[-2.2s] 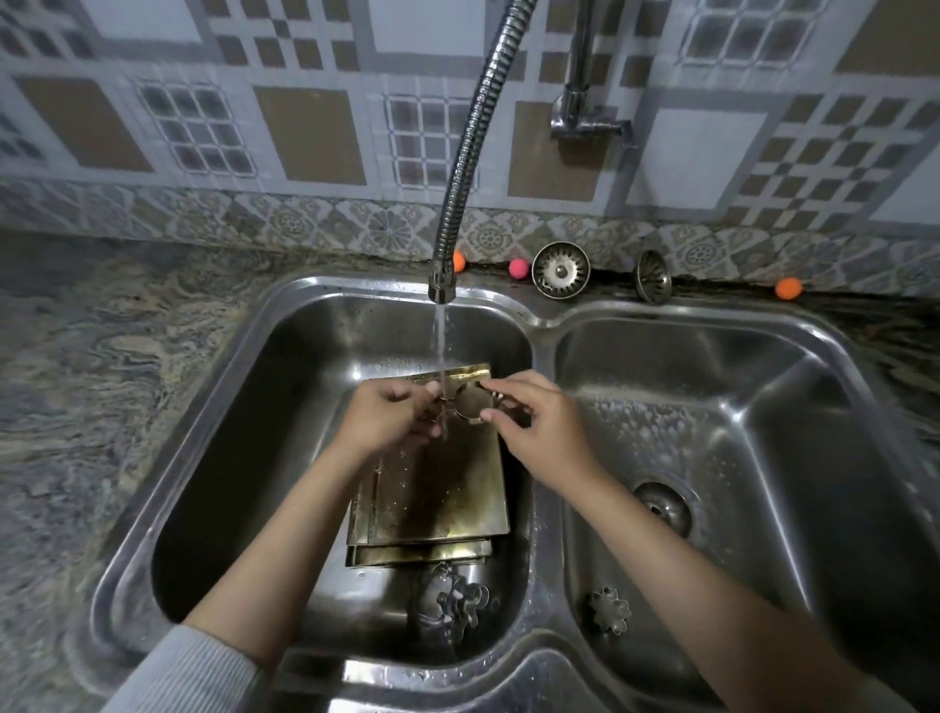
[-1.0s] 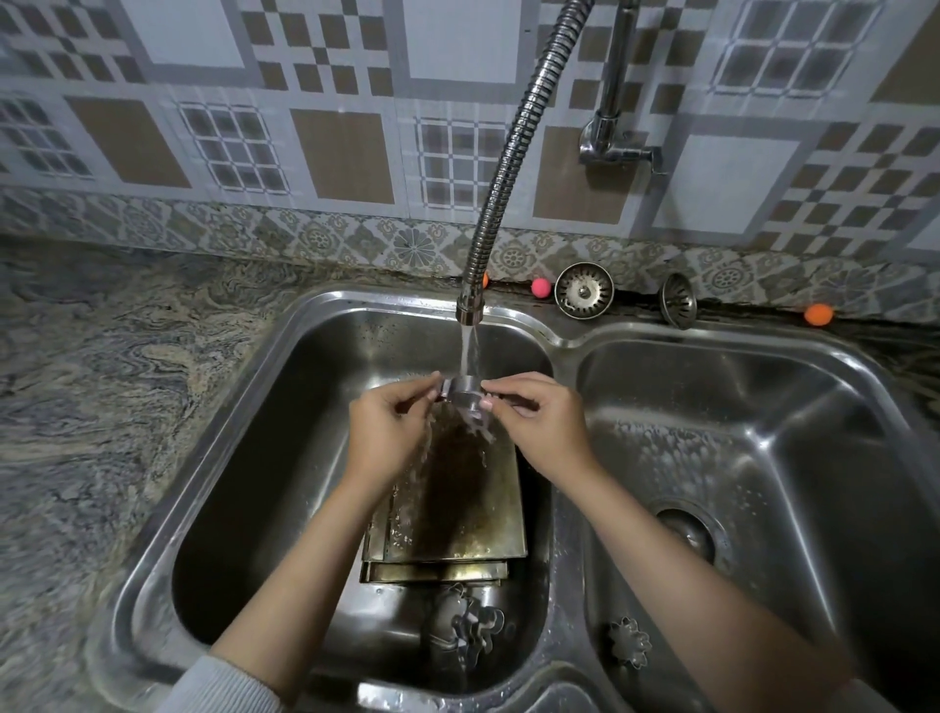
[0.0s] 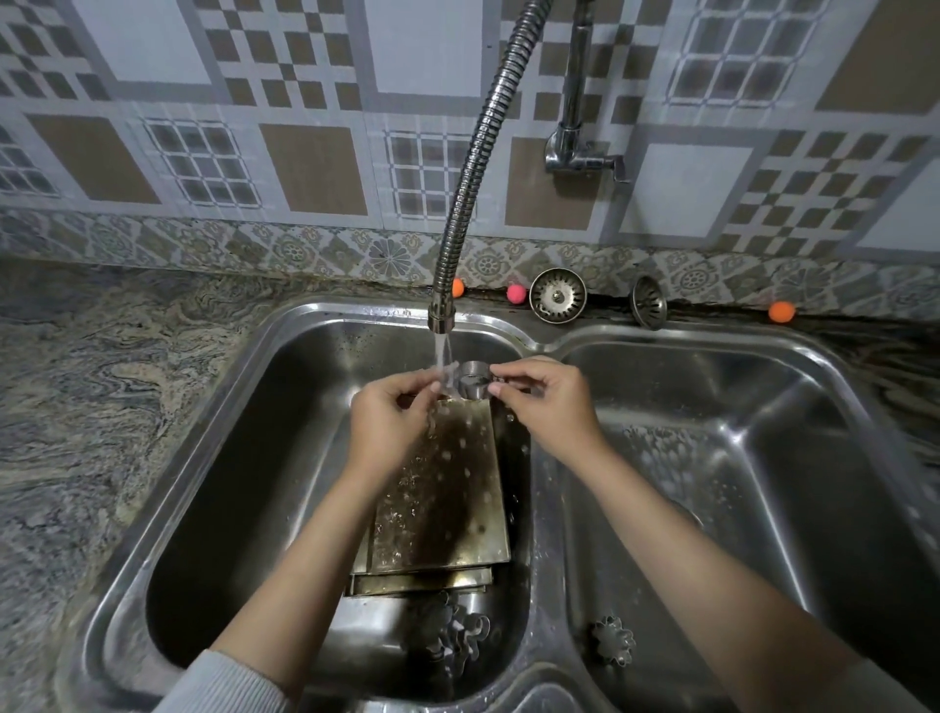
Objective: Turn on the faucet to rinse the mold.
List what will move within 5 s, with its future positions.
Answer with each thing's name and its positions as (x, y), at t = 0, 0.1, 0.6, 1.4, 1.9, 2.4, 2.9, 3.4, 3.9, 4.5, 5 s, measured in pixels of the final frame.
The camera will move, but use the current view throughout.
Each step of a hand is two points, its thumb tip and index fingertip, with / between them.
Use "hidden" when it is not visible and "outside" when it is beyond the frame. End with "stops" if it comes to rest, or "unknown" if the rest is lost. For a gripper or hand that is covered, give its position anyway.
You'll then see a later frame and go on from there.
shaped metal cookie cutter: (468, 381) (453, 381) (425, 377) (454, 373) (475, 416) (621, 628) (601, 637) stops
round metal cookie cutter: (445, 628) (445, 628) (445, 628) (445, 628) (445, 628) (445, 628) (439, 630) (442, 525) (461, 399) (445, 390) (425, 385)
left hand: (436, 384)/(443, 366) (423, 384)/(428, 367) (391, 379)/(394, 359) (434, 376)/(424, 352) (440, 433)/(430, 392) (426, 635)/(465, 591) (431, 612)/(457, 587) (419, 516)/(435, 488) (442, 396)/(446, 380) (433, 387)/(428, 372) (416, 374)/(401, 364)
right hand: (492, 387)/(491, 366) (480, 387)/(478, 368) (448, 376)/(446, 359) (485, 355)/(485, 375) (512, 420)/(507, 405) (658, 641)/(650, 642) (630, 617)/(621, 589) (510, 541)/(502, 493) (465, 415)/(478, 380) (467, 394)/(466, 374) (448, 393)/(444, 373)

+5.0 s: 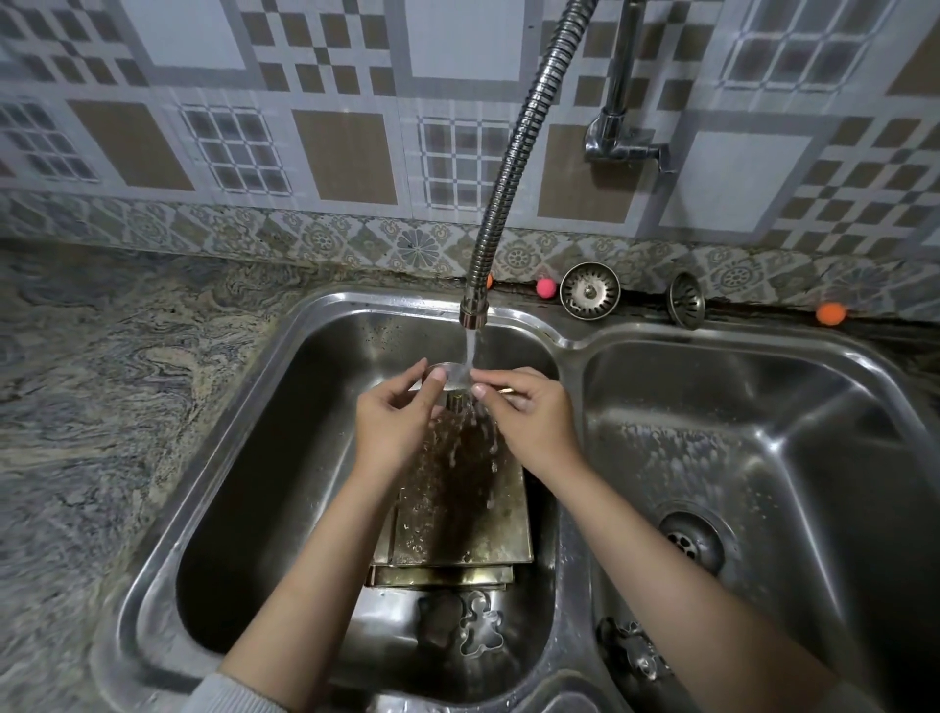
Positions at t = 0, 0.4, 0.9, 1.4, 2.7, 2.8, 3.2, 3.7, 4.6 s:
round metal cookie cutter: (454, 381) (485, 381) (456, 386) (474, 371) (645, 650) (647, 651) (648, 659) (648, 659) hidden
gingerbread man cookie cutter: (482, 626) (482, 626) (482, 626) (482, 626) (482, 626) (482, 626) (493, 625) (487, 450) (469, 381)
left hand: (444, 370)/(428, 358) (472, 370)/(457, 355) (444, 370)/(429, 354) (456, 353)/(445, 341) (461, 619)/(513, 592) (462, 608)/(519, 595) (480, 638)/(521, 599) (499, 454)/(490, 413) (479, 379)/(454, 360)
right hand: (476, 389)/(472, 369) (505, 387)/(505, 367) (481, 393)/(479, 373) (493, 376)/(492, 357) (660, 645)/(656, 640) (664, 637)/(657, 630) (665, 622)/(661, 611) (522, 480)/(516, 443) (488, 406)/(493, 367)

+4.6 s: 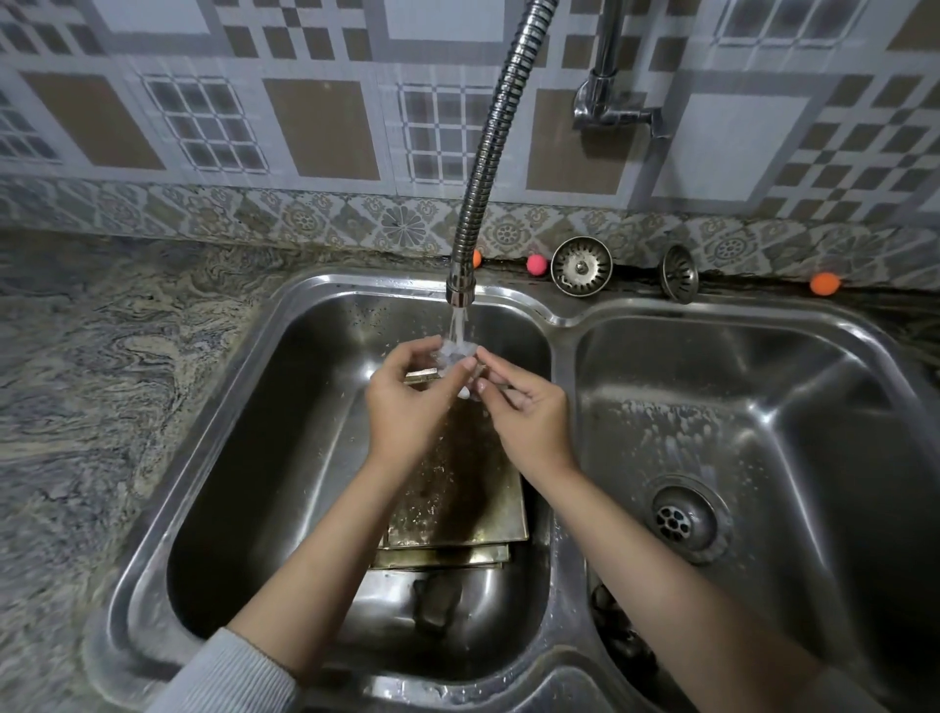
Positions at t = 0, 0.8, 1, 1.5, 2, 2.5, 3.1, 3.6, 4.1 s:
gingerbread man cookie cutter: (458, 362) (473, 366) (475, 363) (446, 349) (426, 335) (621, 490) (640, 620) (640, 620) hidden
curved metal cookie cutter: (435, 603) (435, 603) (435, 603) (435, 603) (435, 603) (435, 603) (451, 608) (466, 404) (468, 368)
left hand: (468, 359)/(443, 341) (463, 336)/(454, 351) (466, 337)/(455, 348) (424, 349)/(426, 330) (411, 365)/(406, 321) (443, 604)/(468, 568) (436, 621)/(473, 599) (451, 403)/(449, 387) (451, 351)/(452, 355)
right hand: (478, 387)/(483, 347) (491, 379)/(487, 356) (495, 378)/(491, 359) (474, 363)/(472, 351) (452, 350)/(457, 333) (645, 508)/(653, 483) (644, 616)/(634, 573) (505, 441)/(503, 407) (487, 381)/(487, 352)

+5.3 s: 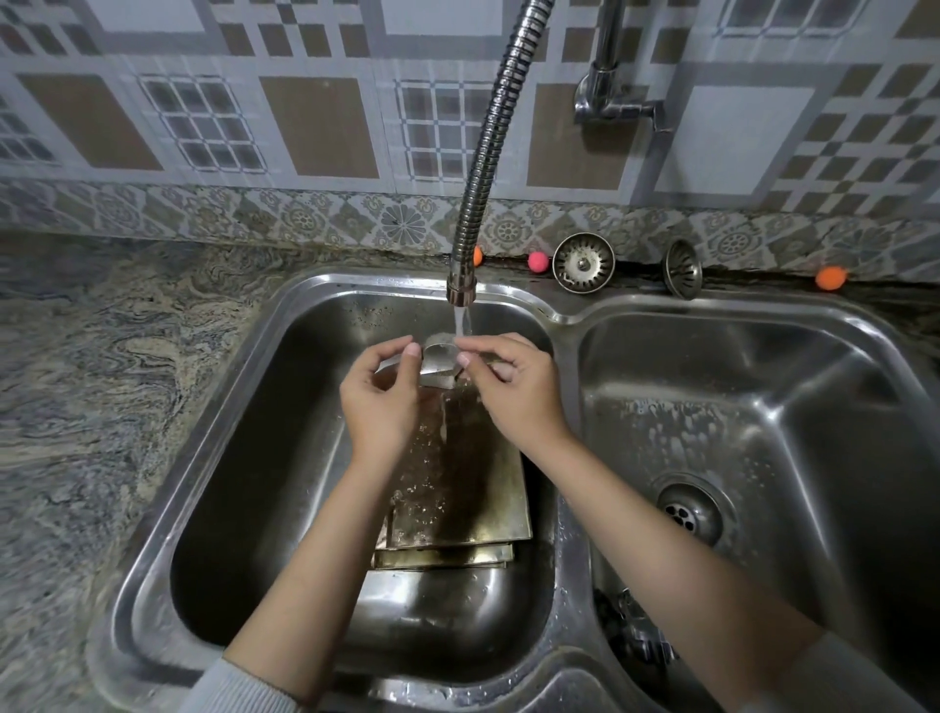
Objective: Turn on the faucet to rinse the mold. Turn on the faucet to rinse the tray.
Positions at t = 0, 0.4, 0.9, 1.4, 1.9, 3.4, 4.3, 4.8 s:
curved metal cookie cutter: (439, 359) (477, 357) (445, 358) (484, 349) (454, 347) (638, 618) stops
tarnished gold baking tray: (458, 463) (458, 463) (458, 463) (458, 463) (458, 463) (458, 456) (455, 406) (485, 384)
left hand: (420, 342)/(420, 338) (451, 343)/(459, 337) (423, 348)/(432, 341) (459, 337)/(467, 331) (430, 334)/(438, 328) (397, 504)/(404, 481) (370, 420)/(379, 392) (390, 410)/(399, 382)
right hand: (464, 356)/(457, 336) (496, 358)/(493, 334) (470, 360)/(463, 337) (506, 349)/(502, 323) (475, 345)/(472, 325) (643, 591)/(635, 581) (425, 440)/(431, 385) (447, 333)/(476, 287)

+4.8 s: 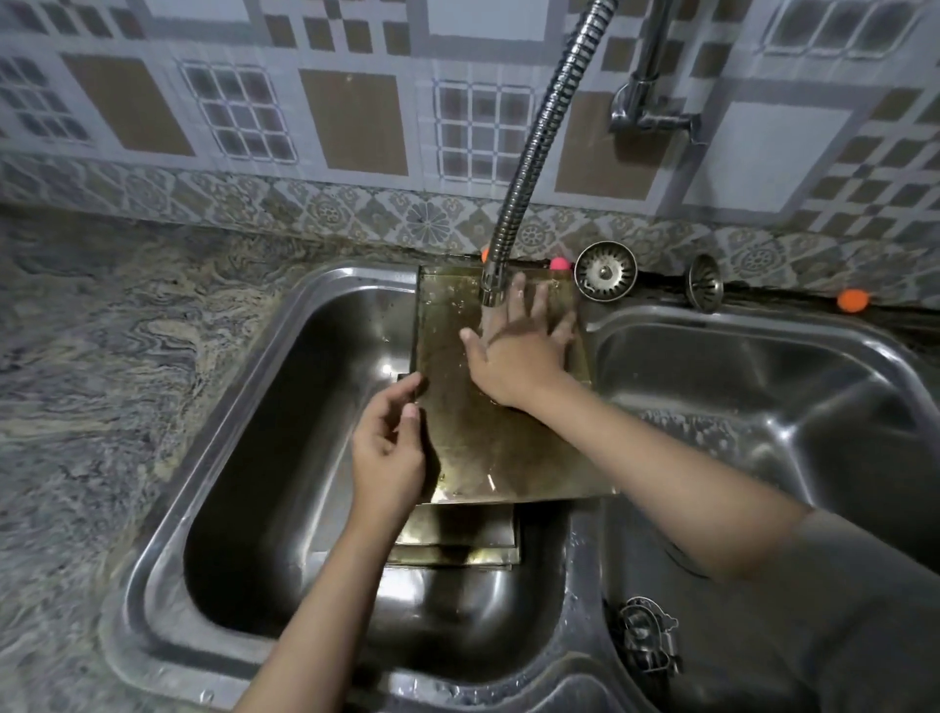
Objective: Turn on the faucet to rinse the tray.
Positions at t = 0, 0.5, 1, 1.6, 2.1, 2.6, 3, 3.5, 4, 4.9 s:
tarnished gold baking tray: (507, 385) (499, 374) (522, 401) (490, 412) (444, 411) (422, 412) (430, 450) (450, 455) (489, 397) (522, 415)
left hand: (411, 405)/(422, 378) (409, 397)/(417, 368) (426, 403)/(440, 376) (393, 413)/(407, 386) (381, 419)/(420, 420) (338, 385)/(401, 386) (348, 401)/(356, 378) (379, 372)/(384, 334) (422, 412)/(412, 368) (456, 419)/(439, 375)
right hand: (469, 332)/(500, 288) (437, 418)/(425, 363) (491, 354)/(520, 313) (451, 443)/(441, 392) (503, 396)/(479, 363) (478, 339)/(489, 276) (496, 348)/(496, 317) (517, 352)/(526, 327) (532, 373)/(551, 332) (461, 363)/(467, 306)

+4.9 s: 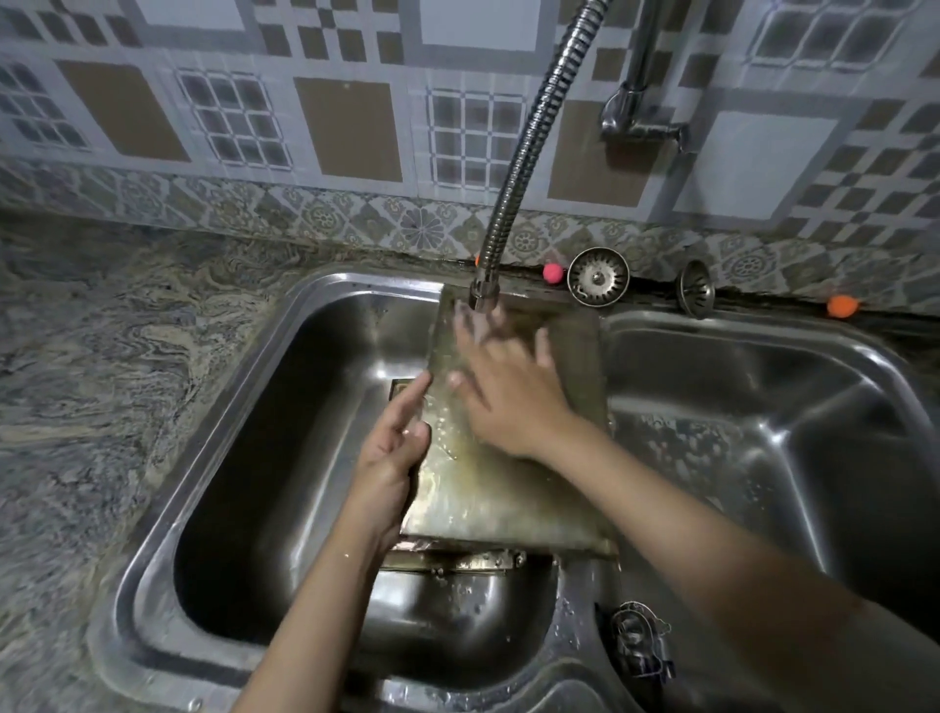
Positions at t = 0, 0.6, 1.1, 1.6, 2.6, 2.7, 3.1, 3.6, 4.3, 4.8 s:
tarnished gold baking tray: (513, 420) (464, 405) (513, 435) (681, 366) (704, 511) stops
shiny gold baking tray: (445, 537) (445, 537) (445, 537) (445, 537) (445, 537) (467, 460) (459, 460) (455, 449) (496, 450) (477, 436)
left hand: (447, 424)/(432, 381) (395, 413)/(393, 367) (426, 433)/(426, 389) (451, 411)/(439, 377) (417, 479)/(400, 456) (406, 486)/(396, 454) (388, 477)/(391, 451) (397, 437)/(397, 402) (405, 421)/(413, 388) (394, 413)/(394, 376)
right hand: (453, 368)/(460, 312) (488, 447)/(485, 381) (581, 407)/(588, 364) (712, 324)/(762, 259) (623, 489)/(652, 467) (625, 487)/(654, 467) (629, 472)/(655, 439) (571, 458)/(594, 404) (429, 420)/(438, 360) (475, 414)/(484, 361)

